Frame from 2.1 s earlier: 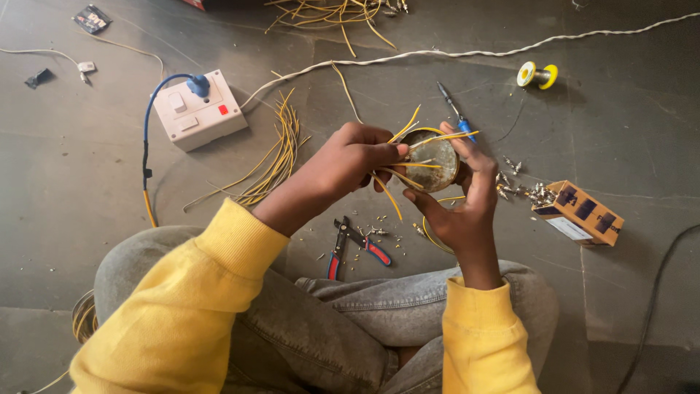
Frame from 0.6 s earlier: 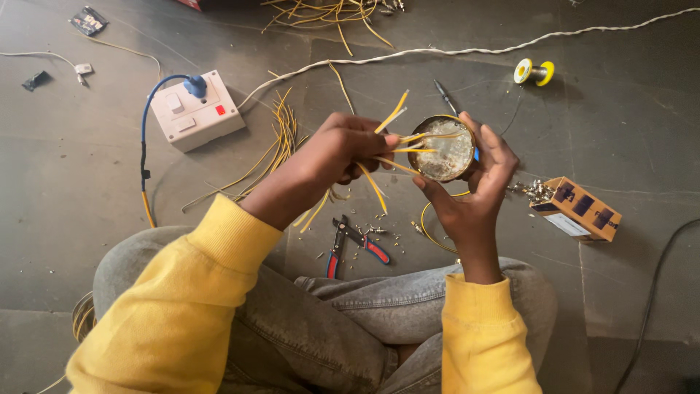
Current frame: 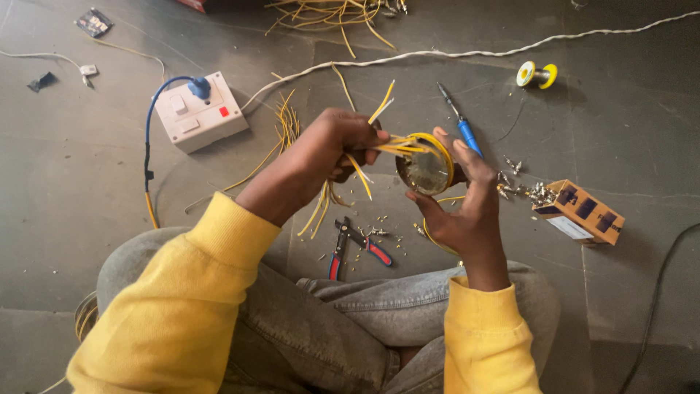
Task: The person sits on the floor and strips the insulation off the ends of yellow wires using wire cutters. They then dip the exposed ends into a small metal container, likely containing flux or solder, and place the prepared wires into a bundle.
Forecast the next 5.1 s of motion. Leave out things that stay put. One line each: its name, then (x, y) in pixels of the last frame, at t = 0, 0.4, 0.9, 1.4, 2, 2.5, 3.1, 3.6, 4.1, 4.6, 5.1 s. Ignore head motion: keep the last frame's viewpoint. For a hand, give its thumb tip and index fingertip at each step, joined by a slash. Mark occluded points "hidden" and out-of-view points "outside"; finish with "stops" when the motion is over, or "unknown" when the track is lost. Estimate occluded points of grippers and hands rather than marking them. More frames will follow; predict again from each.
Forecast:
small round yellow flux tin: (424, 163) (438, 159) (433, 159) (426, 164) (417, 170) (419, 171) (412, 178) (423, 166) (422, 169) (417, 169) (411, 173)
bunch of yellow wires: (363, 151) (373, 170) (370, 169) (380, 168) (386, 166) (386, 168) (387, 170) (388, 178) stops
left hand: (375, 131)/(371, 155) (389, 157)/(383, 177) (385, 149)/(392, 155) (408, 153)/(394, 160) (410, 153)/(400, 165) (407, 155)/(384, 171) (405, 164)/(390, 166) (410, 161)/(396, 180) (407, 162)/(392, 181) (405, 161)/(390, 175) (407, 163)/(393, 167)
right hand: (405, 193)/(458, 149) (416, 189)/(478, 141) (414, 190)/(476, 143) (404, 192)/(465, 146) (400, 197)/(452, 150) (401, 198)/(454, 152) (399, 203)/(438, 155) (408, 192)/(460, 143) (403, 195)/(459, 147) (397, 201)/(457, 143) (393, 206)/(446, 145)

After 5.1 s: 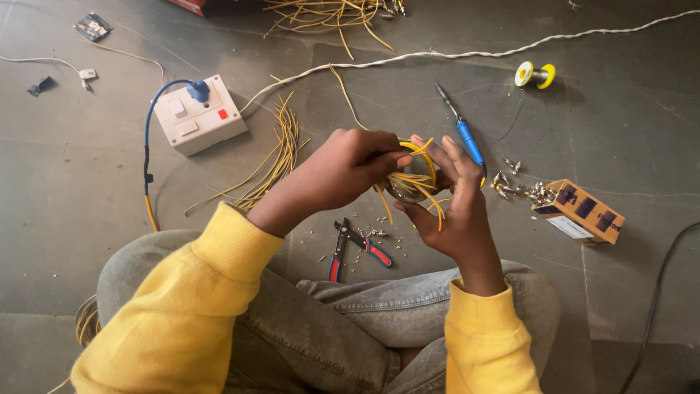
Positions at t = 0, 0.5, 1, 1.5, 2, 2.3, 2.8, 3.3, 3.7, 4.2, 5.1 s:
small round yellow flux tin: (411, 172) (411, 173) (418, 170) (422, 169) (420, 168) (430, 166) (446, 168) (455, 165) (449, 157) (435, 166) (421, 168)
bunch of yellow wires: (387, 177) (386, 179) (389, 186) (386, 189) (388, 199) (382, 192) (370, 187) (370, 195) (366, 190) (363, 182) (367, 160)
left hand: (406, 162)/(393, 167) (404, 161)/(392, 167) (409, 173)/(398, 175) (407, 174)/(393, 182) (413, 193)/(406, 194) (407, 181)/(400, 189) (392, 177)/(380, 190) (392, 187)/(376, 192) (388, 181)/(358, 191) (384, 167)/(362, 181) (387, 138)/(377, 157)
right hand: (393, 206)/(446, 143) (395, 204)/(449, 142) (400, 202)/(458, 141) (405, 197)/(464, 144) (402, 202)/(458, 144) (407, 203)/(480, 133) (448, 205)/(494, 125) (475, 191)/(495, 125) (443, 188)/(497, 125) (417, 206)/(489, 141) (397, 207)/(468, 143)

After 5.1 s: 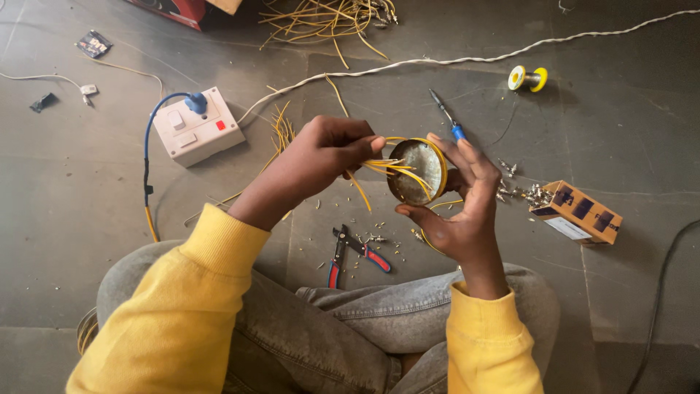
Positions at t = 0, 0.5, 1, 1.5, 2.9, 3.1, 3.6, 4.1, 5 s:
small round yellow flux tin: (417, 172) (413, 174) (413, 180) (416, 173) (381, 170) (380, 160) (424, 138) (398, 151) (391, 158)
bunch of yellow wires: (364, 165) (377, 184) (377, 191) (380, 199) (275, 134) (275, 134) hidden hidden hidden
single yellow wire: (347, 114) (347, 114) (347, 114) (347, 114) (347, 114) (355, 110) (375, 152) (359, 174) (349, 177)
left hand: (383, 143)/(374, 163) (397, 171)/(394, 178) (399, 179)/(395, 187) (402, 189)/(398, 198) (325, 83)/(307, 78) (334, 59)/(321, 58) (380, 116)/(378, 117) (377, 130)/(373, 131) (367, 142)/(371, 135)
right hand: (395, 211)/(462, 146) (392, 215)/(454, 148) (396, 222)/(457, 150) (394, 207)/(453, 143) (367, 192)/(405, 139) (369, 177)/(409, 131) (398, 164)/(445, 121) (377, 184)/(425, 135) (376, 190)/(414, 141)

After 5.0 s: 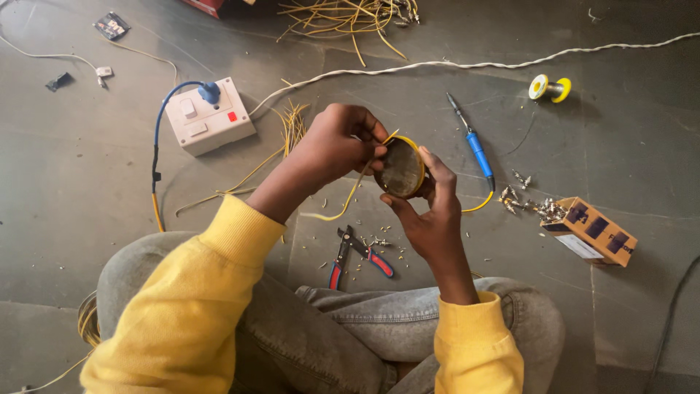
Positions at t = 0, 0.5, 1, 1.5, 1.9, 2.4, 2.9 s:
small round yellow flux tin: (400, 166) (404, 170) (403, 167) (402, 167) (412, 161) (424, 160) (394, 162)
single yellow wire: (357, 184) (340, 185) (401, 149) (409, 154) (415, 159) (291, 197) (285, 191)
left hand: (377, 149)/(382, 142) (395, 157)/(394, 150) (400, 156)/(388, 153) (406, 160)/(399, 157) (410, 165)/(403, 162) (356, 134)/(339, 134) (303, 93)/(275, 75)
right hand: (383, 197)/(424, 150) (387, 196)/(428, 152) (386, 195)/(430, 150) (386, 196)/(429, 151) (392, 191)/(440, 146) (401, 187)/(454, 145) (376, 181)/(416, 152)

